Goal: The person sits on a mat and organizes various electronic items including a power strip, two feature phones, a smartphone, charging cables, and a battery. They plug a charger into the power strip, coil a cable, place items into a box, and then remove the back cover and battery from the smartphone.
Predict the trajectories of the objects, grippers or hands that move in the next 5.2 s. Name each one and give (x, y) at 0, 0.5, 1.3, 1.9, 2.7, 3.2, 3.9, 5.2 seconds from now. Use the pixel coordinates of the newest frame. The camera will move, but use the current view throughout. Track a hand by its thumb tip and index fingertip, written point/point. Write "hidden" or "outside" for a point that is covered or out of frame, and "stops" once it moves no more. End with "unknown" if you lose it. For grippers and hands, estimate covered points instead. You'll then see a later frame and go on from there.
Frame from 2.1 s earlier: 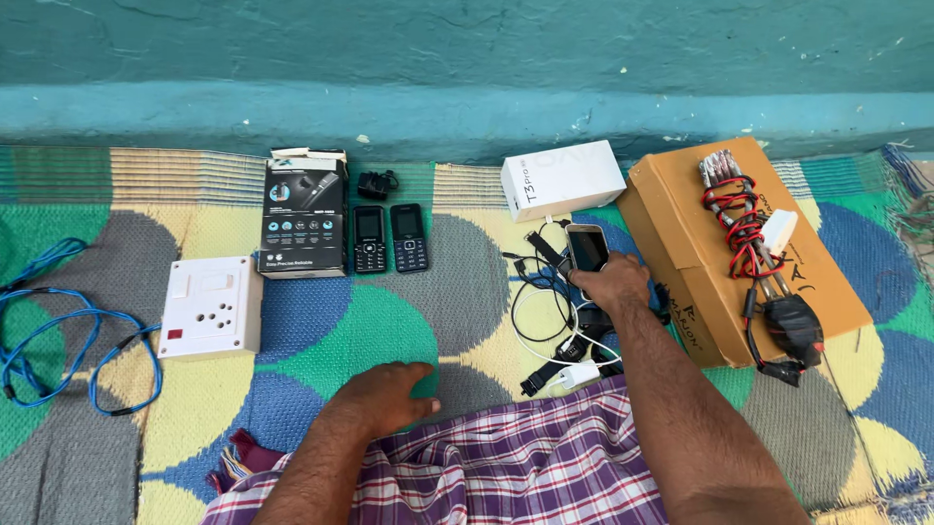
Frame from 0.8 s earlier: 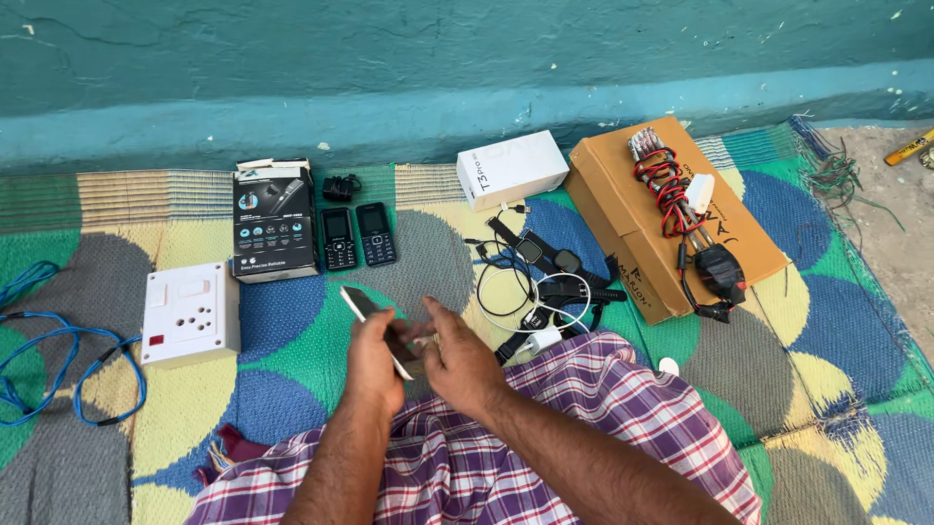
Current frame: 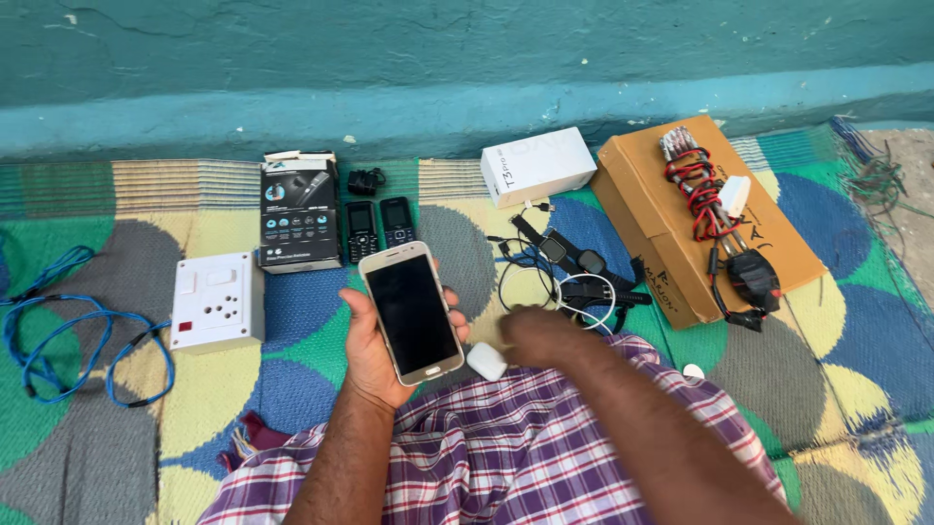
gold smartphone: (412, 314) (407, 310) (401, 305) (395, 303) (409, 311) (338, 305) (376, 302) (426, 319)
white charger adapter: hidden hidden (600, 250) (671, 261) (523, 295) (541, 249) (499, 280) (445, 297)
white charging cable: (587, 299) (587, 299) (570, 250) (717, 289) (480, 307) (488, 228) (453, 270) (448, 259)
left hand: (337, 290)/(431, 265) (335, 285)/(414, 276) (339, 280)/(405, 278) (394, 284)/(418, 268) (390, 272)/(431, 277) (275, 289)/(348, 274) (344, 269)/(387, 269) (444, 306)/(438, 290)
right hand: (505, 362)/(513, 345) (556, 352)/(546, 321) (610, 238)/(598, 222) (687, 270)/(652, 239) (512, 320)/(505, 291) (523, 253)/(540, 199) (485, 279)/(484, 270) (452, 308)/(437, 306)

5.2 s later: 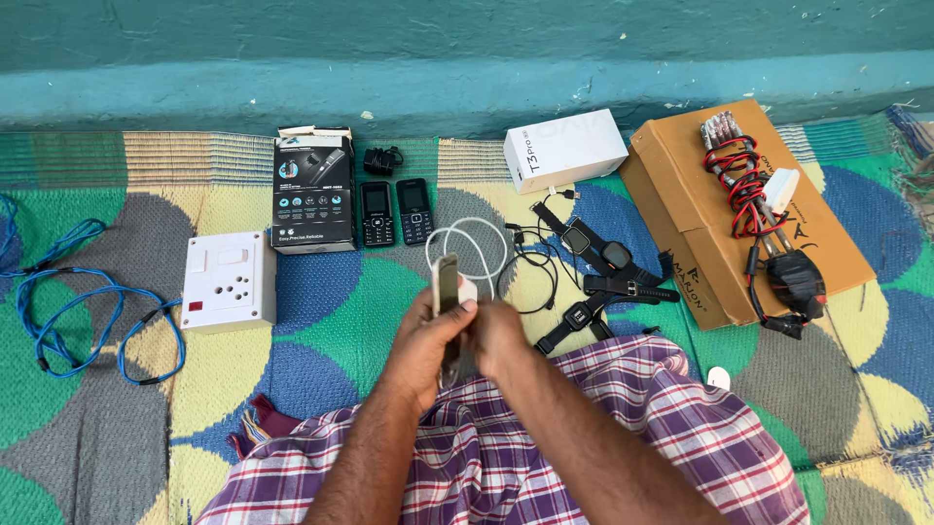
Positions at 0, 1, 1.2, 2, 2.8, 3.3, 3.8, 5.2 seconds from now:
gold smartphone: (447, 314) (421, 311) (404, 310) (410, 313) (405, 316) (410, 318) (418, 317) (402, 301)
white charger adapter: (466, 290) (459, 291) (432, 296) (433, 299) (426, 304) (430, 308) (446, 311) (445, 312)
white charging cable: (470, 251) (476, 272) (471, 270) (464, 245) (505, 272) (490, 279) (568, 236) (497, 273)
white earbud case: (503, 352) (503, 352) (503, 352) (503, 352) (503, 352) (540, 342) (584, 329) (586, 326)
thin black cable: (531, 274) (531, 274) (531, 274) (531, 274) (531, 274) (535, 257) (558, 274) (608, 241)
left hand: (467, 302)/(459, 284) (422, 289)/(442, 285) (408, 284)/(423, 289) (413, 286)/(424, 293) (408, 290)/(418, 296) (414, 292)/(423, 300) (425, 290)/(437, 305) (355, 270)/(409, 275)
right hand: (471, 302)/(456, 299) (495, 301)/(502, 286) (501, 300)/(508, 272) (476, 273)/(479, 241) (546, 276)/(556, 271) (528, 328)/(541, 306) (589, 218)/(591, 246) (486, 322)/(502, 296)

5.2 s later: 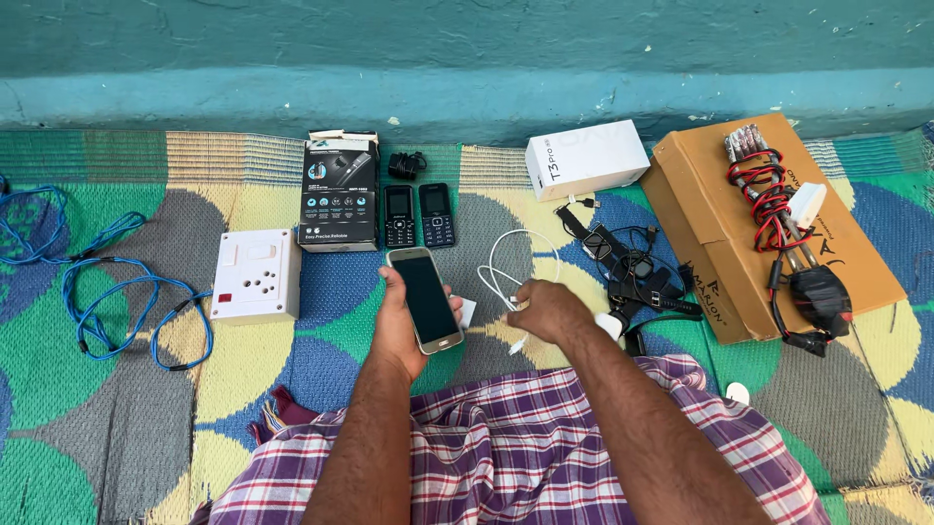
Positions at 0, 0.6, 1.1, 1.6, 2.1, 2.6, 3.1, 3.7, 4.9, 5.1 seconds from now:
gold smartphone: (425, 299) (446, 263) (422, 276) (436, 254) (412, 258) (415, 270) (425, 265) (418, 267) (424, 273) (432, 276)
white charger adapter: (466, 311) hidden hidden (445, 313) hidden hidden hidden hidden hidden hidden
white charging cable: (518, 274) (418, 237) stops
left hand: (380, 267)/(432, 274) (391, 264)/(453, 243) (338, 267)/(441, 240) (405, 244)/(393, 205) (402, 249)/(375, 210) (406, 274)/(395, 195) (443, 305)/(388, 190) (436, 294)/(403, 206) (413, 284)/(426, 219) (430, 292)/(434, 223)
right hand: (506, 322)/(522, 298) (388, 401)/(399, 278) (530, 233)/(514, 240) (474, 311)/(478, 278) (468, 331)/(461, 288) (468, 345)/(458, 302) (467, 346)/(464, 292) (495, 338)/(477, 291) (497, 341)/(476, 303) (507, 333)/(480, 288)

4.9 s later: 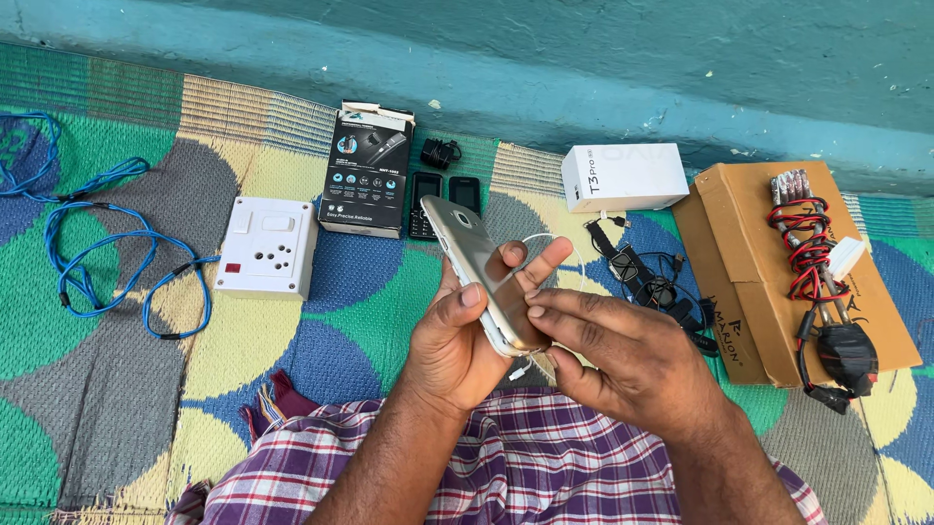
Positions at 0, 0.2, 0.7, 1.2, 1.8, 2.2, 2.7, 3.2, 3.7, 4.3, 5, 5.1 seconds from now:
gold smartphone: (482, 277) (489, 281) (502, 288) (507, 292) (547, 324) (536, 319) (497, 302) (542, 312) (542, 320) (559, 335) (570, 339) (572, 338)
phone back cover: (493, 274) (499, 275) (510, 284) (516, 288) (558, 317) (601, 311) (638, 302) (593, 332) (592, 344) (581, 405) hidden hidden
white ERD phone battery: hidden hidden hidden hidden hidden (547, 339) (499, 333) (544, 342) (537, 349) (544, 368) (564, 371) (566, 369)
left hand: (479, 290)/(487, 218) (496, 301)/(494, 223) (510, 305)/(479, 203) (506, 315)/(486, 205) (575, 377)/(522, 219) (545, 369)/(543, 251) (458, 262)/(531, 264) (506, 276)/(562, 281) (500, 290)/(559, 292) (531, 325)/(567, 307) (540, 310)/(567, 302) (543, 311)/(568, 298)
right hand: (547, 359)/(535, 317) (558, 351)/(539, 300) (567, 352)/(561, 308) (583, 360)/(576, 317) (538, 310)/(535, 233) (600, 260)/(578, 214) (666, 216)/(647, 216) (593, 250)/(583, 234) (608, 275)/(609, 257) (564, 329)/(548, 303) (596, 301)/(610, 254) (593, 304)/(608, 257)

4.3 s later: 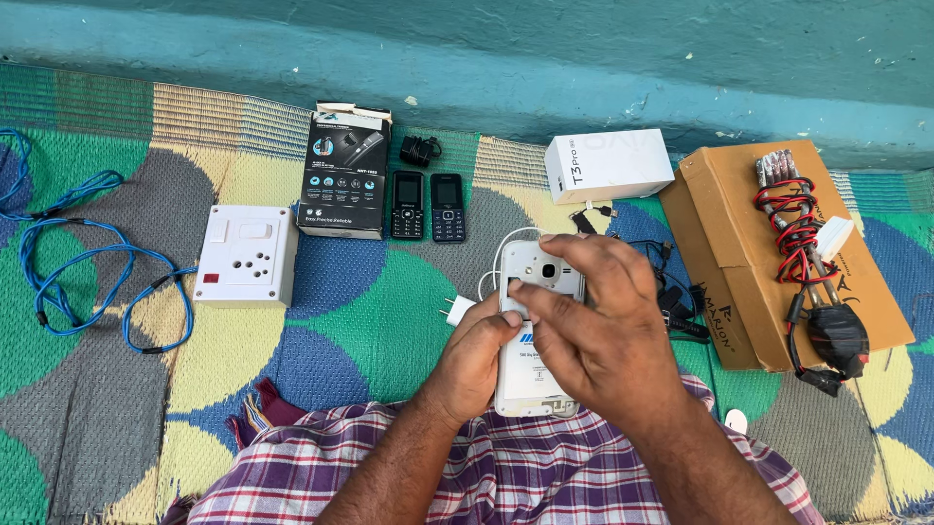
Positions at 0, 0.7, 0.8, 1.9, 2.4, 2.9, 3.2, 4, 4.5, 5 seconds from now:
gold smartphone: (537, 328) (548, 331) (549, 330) (550, 335) (548, 335) (549, 318) (543, 322) (494, 297) (497, 300) (503, 297)
phone back cover: (563, 397) hidden hidden (503, 270) (505, 272) (601, 367) (601, 374) (556, 279) (548, 276) (555, 283)
white ERD phone battery: (525, 362) (545, 363) (546, 362) (547, 367) (544, 367) (543, 351) (536, 355) (496, 325) (499, 327) (505, 325)
left hand: (510, 319)/(547, 299) (517, 303)/(547, 294) (520, 304)/(547, 290) (513, 312)/(517, 291) (514, 314)/(515, 297) (479, 283)/(562, 305) (489, 288)/(564, 292) (434, 265)/(517, 255) (449, 267)/(522, 266) (453, 268)/(528, 268)
right hand: (539, 321)/(520, 296) (570, 292)/(581, 243) (567, 295)/(580, 247) (586, 294)/(577, 261) (582, 297)/(572, 264) (594, 272)/(591, 237) (584, 270)/(579, 236) (521, 366)/(510, 318) (517, 356)/(502, 302) (514, 363)/(509, 296)

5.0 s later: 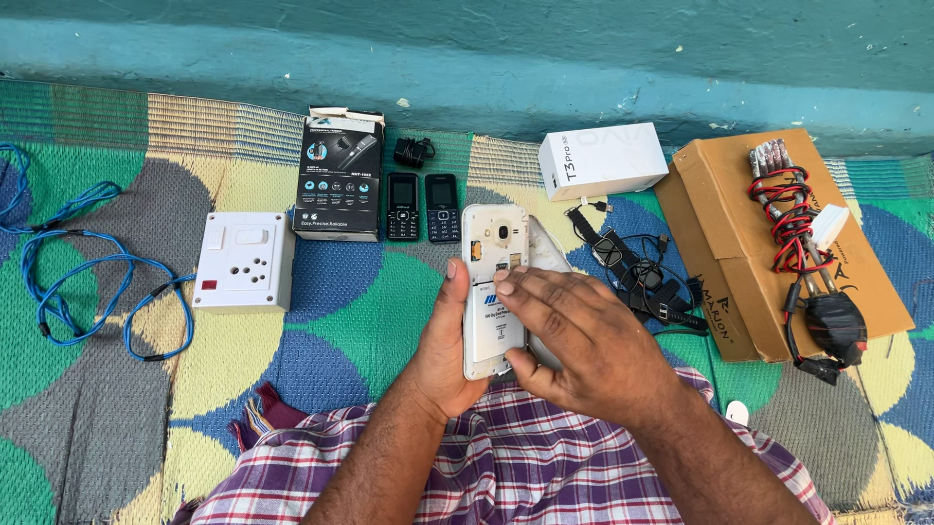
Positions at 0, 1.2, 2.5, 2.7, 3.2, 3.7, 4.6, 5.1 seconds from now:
gold smartphone: (495, 292) (495, 296) (495, 296) (485, 292) (481, 291) (456, 283) (447, 263) (448, 265)
phone back cover: (547, 277) (551, 270) (571, 301) (565, 296) (561, 296) (534, 276) (536, 235) (532, 237)
white ERD phone battery: (496, 319) (514, 322) (643, 242) (647, 240) (643, 245) (577, 340) (565, 319) (563, 323)
left hand: (444, 263)/(520, 262) (450, 269)/(523, 272) (449, 257)/(526, 264) (437, 249)/(514, 257) (427, 251)/(511, 252) (396, 252)/(486, 251) (464, 274)/(479, 242) (462, 278)/(472, 249)
right hand: (506, 357)/(499, 290) (536, 347)/(528, 299) (642, 255)/(676, 200) (671, 222)/(673, 196) (656, 233)/(644, 202) (574, 283)/(552, 316) (571, 269)/(551, 289) (567, 271)/(546, 290)

